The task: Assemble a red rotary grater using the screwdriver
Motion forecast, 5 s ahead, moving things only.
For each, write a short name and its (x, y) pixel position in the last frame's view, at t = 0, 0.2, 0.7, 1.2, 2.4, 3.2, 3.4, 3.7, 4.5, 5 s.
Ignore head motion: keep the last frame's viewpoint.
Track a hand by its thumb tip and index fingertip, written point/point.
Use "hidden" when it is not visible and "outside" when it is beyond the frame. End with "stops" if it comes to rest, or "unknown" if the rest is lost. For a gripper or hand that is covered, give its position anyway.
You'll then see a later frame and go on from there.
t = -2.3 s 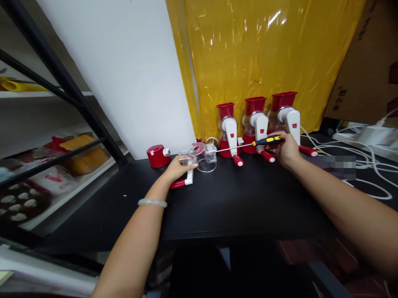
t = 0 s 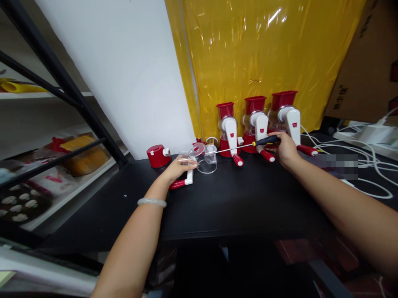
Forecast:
left hand: (197, 166)/(197, 165) (198, 166)/(197, 164) (198, 165)/(196, 158) (198, 166)/(197, 166) (198, 165)/(196, 159) (198, 165)/(193, 158) (198, 165)/(192, 158) (199, 165)/(195, 165) (198, 165)/(198, 156) (197, 165)/(196, 154)

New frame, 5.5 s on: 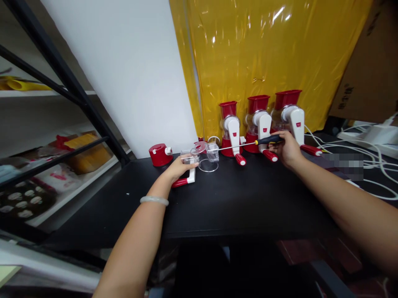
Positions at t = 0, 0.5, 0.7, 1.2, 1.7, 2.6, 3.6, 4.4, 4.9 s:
left hand: (200, 164)/(199, 157) (200, 164)/(200, 159) (200, 164)/(200, 160) (200, 164)/(198, 164) stops
right hand: (277, 135)/(275, 134) (276, 133)/(276, 134) (280, 131)/(278, 136) (278, 131)/(276, 134) (281, 134)/(275, 135) (283, 129)/(279, 137) (284, 135)/(276, 136) stops

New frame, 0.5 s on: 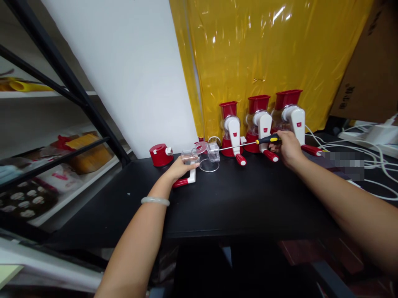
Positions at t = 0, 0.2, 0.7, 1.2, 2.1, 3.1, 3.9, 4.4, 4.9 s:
right hand: (276, 133)/(276, 134) (279, 131)/(277, 136) (277, 131)/(276, 134) (280, 134)/(274, 135) (282, 129)/(279, 137) (284, 135)/(275, 136) (281, 136)/(273, 135) (283, 134)/(273, 135) (281, 131)/(273, 137)

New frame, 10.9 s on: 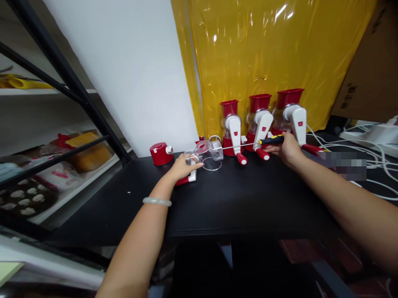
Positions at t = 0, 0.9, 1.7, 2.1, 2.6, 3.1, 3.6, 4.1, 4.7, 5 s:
right hand: (282, 135)/(272, 139) (280, 138)/(272, 139) (279, 131)/(280, 134) (284, 137)/(277, 134) (280, 130)/(280, 134) unknown

